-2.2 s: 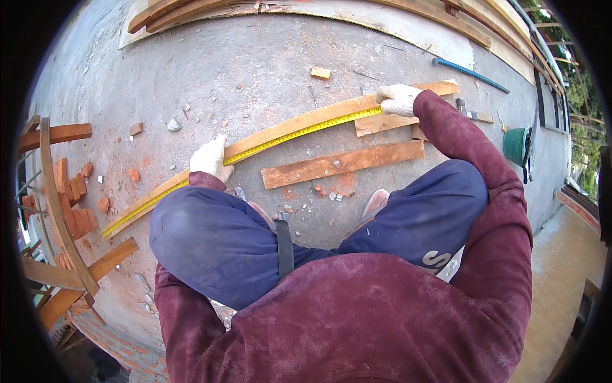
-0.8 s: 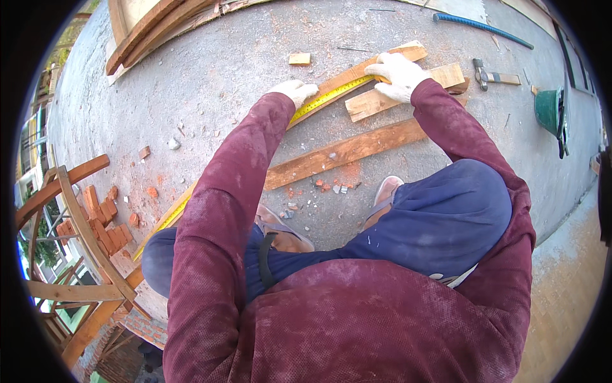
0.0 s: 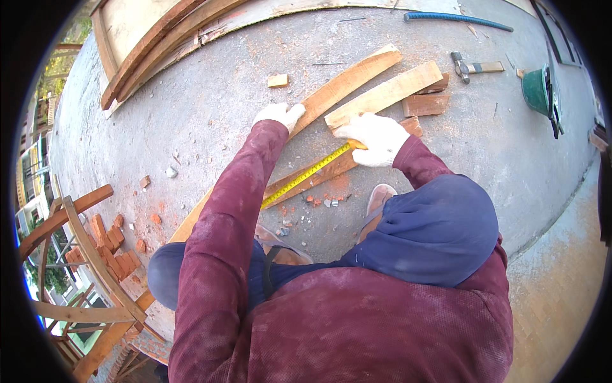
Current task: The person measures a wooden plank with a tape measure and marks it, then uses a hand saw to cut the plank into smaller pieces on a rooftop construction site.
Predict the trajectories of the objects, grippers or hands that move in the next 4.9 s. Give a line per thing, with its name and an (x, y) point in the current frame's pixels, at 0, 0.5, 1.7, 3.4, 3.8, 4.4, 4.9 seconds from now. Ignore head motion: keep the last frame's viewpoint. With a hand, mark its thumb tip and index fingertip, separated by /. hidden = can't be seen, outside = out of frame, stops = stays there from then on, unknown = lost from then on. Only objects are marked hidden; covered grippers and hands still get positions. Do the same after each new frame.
yellow tape measure: (356, 144) (335, 173) hidden (494, 192) stops
long wooden plank with a pale tip: (296, 120) (228, 69) (281, 101) (263, 92) (287, 111) (281, 109) (237, 161)
short pale wooden board: (385, 95) (385, 95) (385, 95) (299, 92) (309, 93) stops
hand saw with a black handle: (553, 96) (553, 96) (553, 96) (553, 96) (553, 96) (553, 96) (545, 83)
left hand: (302, 110)/(287, 113) (226, 45)/(229, 45) (279, 79)/(281, 80) (273, 58)/(268, 64) (299, 89)/(279, 90) (289, 88)/(282, 96) (299, 92)/(279, 102)
right hand: (355, 152)/(341, 133) (342, 174)/(335, 164) (504, 181)/(510, 174) (312, 125)/(316, 92) (385, 137)/(387, 116) (540, 126)/(551, 122) (544, 116)/(549, 108)

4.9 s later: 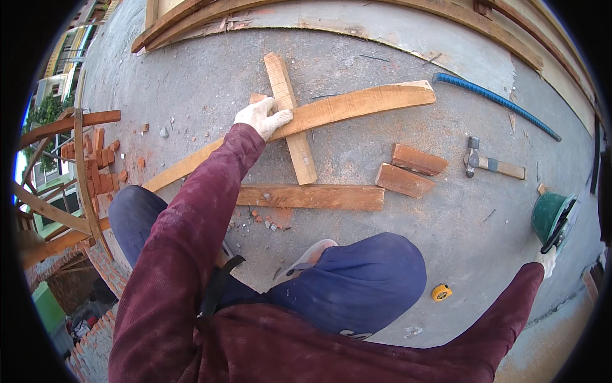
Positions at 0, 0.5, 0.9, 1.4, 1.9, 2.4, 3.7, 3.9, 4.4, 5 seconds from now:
long wooden plank with a pale tip: (215, 150) (222, 148) (226, 146) (248, 138) (233, 142) (236, 142) (236, 146) (235, 145) (239, 143) (242, 145)
hand saw with a black handle: (564, 218) hidden (232, 188) (211, 218) (253, 234) (249, 221) (257, 204) (261, 169) (273, 156) (280, 146)
left hand: (290, 115)/(273, 114) (305, 112)/(282, 95) (311, 114)/(283, 75) (314, 110)/(298, 81) (301, 96)/(288, 104) (306, 102)/(290, 108) (305, 103)/(289, 112) (307, 104)/(291, 113) (304, 97)/(295, 109) (302, 97)/(297, 112)
right hand: (543, 250)/(553, 244) (554, 288)/(560, 287) (333, 308)/(363, 301) (296, 292)/(306, 294) (310, 282)/(317, 282) (310, 283)/(330, 262) (322, 293)/(339, 264) (329, 262)/(341, 230) (335, 245)/(345, 214) (333, 225)/(344, 197)

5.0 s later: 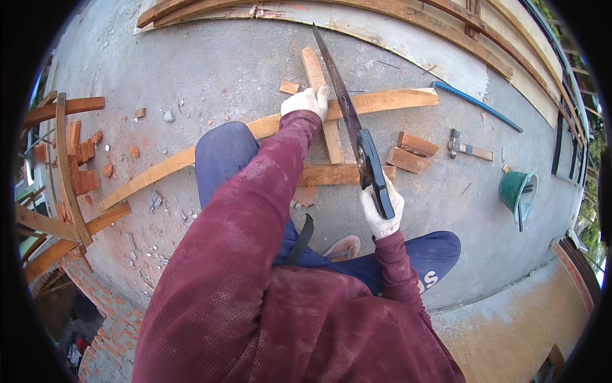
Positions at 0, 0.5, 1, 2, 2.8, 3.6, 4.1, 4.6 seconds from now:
long wooden plank with a pale tip: (260, 127) (259, 121) (257, 122) (259, 121) (252, 129) (243, 123) stops
hand saw with a black handle: (354, 124) (356, 128) (353, 123) (353, 120) (371, 182) (353, 123) (351, 111) (352, 110)
left hand: (325, 86)/(312, 98) (322, 79)/(310, 89) (320, 79)/(308, 90) (323, 78)/(310, 91) (322, 83)/(308, 94) (307, 73)/(293, 92) (312, 72)/(297, 92) (313, 72)/(294, 89)
right hand: (370, 188)/(377, 166) (370, 193)/(377, 175) (367, 189)/(376, 165) (368, 185)/(374, 170) (392, 261)/(396, 233) (364, 190)/(374, 163) (367, 179)/(372, 158) (369, 176)/(375, 155)

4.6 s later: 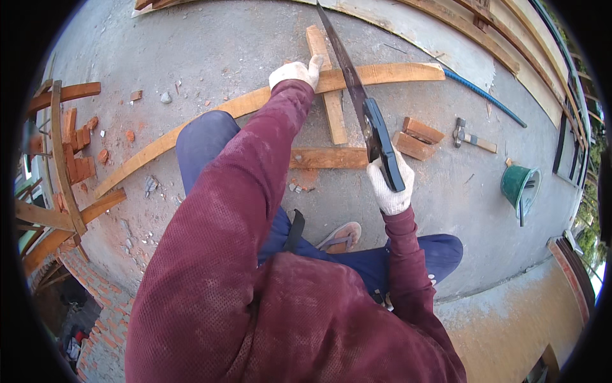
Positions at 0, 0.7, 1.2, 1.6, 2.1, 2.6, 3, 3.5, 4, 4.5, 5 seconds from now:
hand saw with a black handle: (360, 96) (385, 175) (384, 172) (364, 120) (362, 116) (363, 117) (367, 107) (360, 94) (361, 99) stops
right hand: (374, 164)/(382, 143) (408, 253)/(410, 234) (404, 267)/(409, 240) (387, 199)/(388, 176) (381, 194)/(387, 169) (379, 191)/(382, 178) (379, 170)/(386, 149) (374, 158)/(382, 137) (374, 164)/(380, 146) (379, 165)/(381, 152) (376, 165)/(381, 155)

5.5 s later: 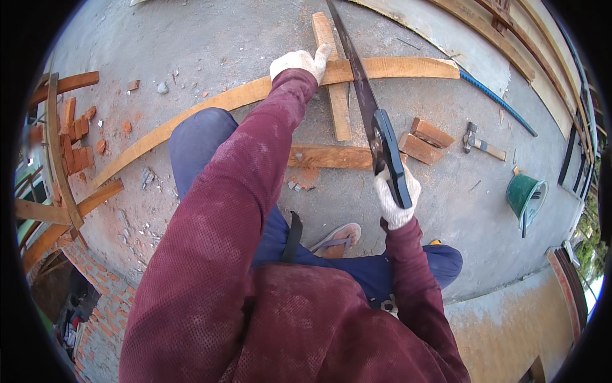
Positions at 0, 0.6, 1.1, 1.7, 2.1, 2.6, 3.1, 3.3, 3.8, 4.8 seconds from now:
hand saw with a black handle: (369, 107) (363, 100) (363, 89) (363, 107) (365, 102) (365, 104) (363, 97) (374, 151) (377, 161) (366, 119)
left hand: (325, 47)/(304, 68) (322, 41)/(299, 58) (322, 35)/(299, 55) (313, 38)/(294, 61) (322, 43)/(300, 63) (322, 41)/(300, 61) (320, 39)/(301, 60) (311, 40)/(292, 59) (313, 41)/(293, 61) (319, 41)/(301, 62)
right hand: (379, 177)/(382, 172) (376, 171)/(384, 153) (374, 146)/(383, 128) (376, 185)/(380, 170) (379, 165)/(385, 146) (376, 166)/(385, 147) (379, 166)/(387, 147) (393, 229)/(400, 203) (395, 234)/(400, 213) (374, 189)/(379, 170)

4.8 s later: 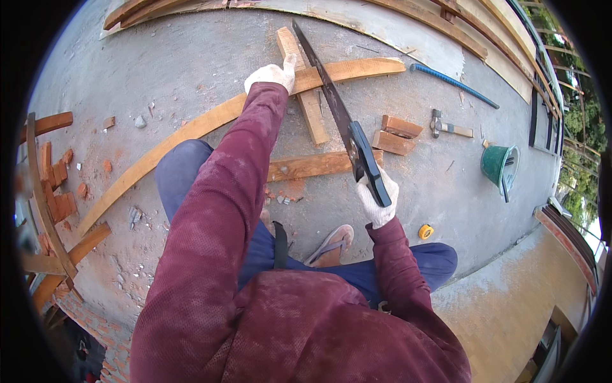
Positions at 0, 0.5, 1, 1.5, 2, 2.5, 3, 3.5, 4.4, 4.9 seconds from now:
long wooden plank with a pale tip: (218, 115) (226, 114) (197, 126) (189, 139) (206, 147) (201, 148) (193, 147) (179, 126) stops
hand saw with a black handle: (343, 122) (476, 152) (425, 132) (444, 108) (444, 108) (444, 108) (444, 108) (444, 108) (444, 108) hidden
very long light wooden plank: hidden outside outside outside outside hidden outside (503, 46) (307, 141) (234, 170)
left hand: (293, 54)/(276, 77) (295, 57)/(281, 74) (277, 76)/(261, 64) (283, 82)/(271, 79) (292, 87)/(277, 88) (289, 87)/(273, 87) (278, 90)/(267, 89) (308, 81)/(316, 54) (164, 186)/(159, 160) (180, 203)/(156, 184)
right hand: (362, 183)/(363, 166) (487, 244)/(505, 215) (402, 177)/(417, 150) outside outside outside outside (382, 16)/outside (377, 98)/(357, 65) (264, 145)/(254, 127)

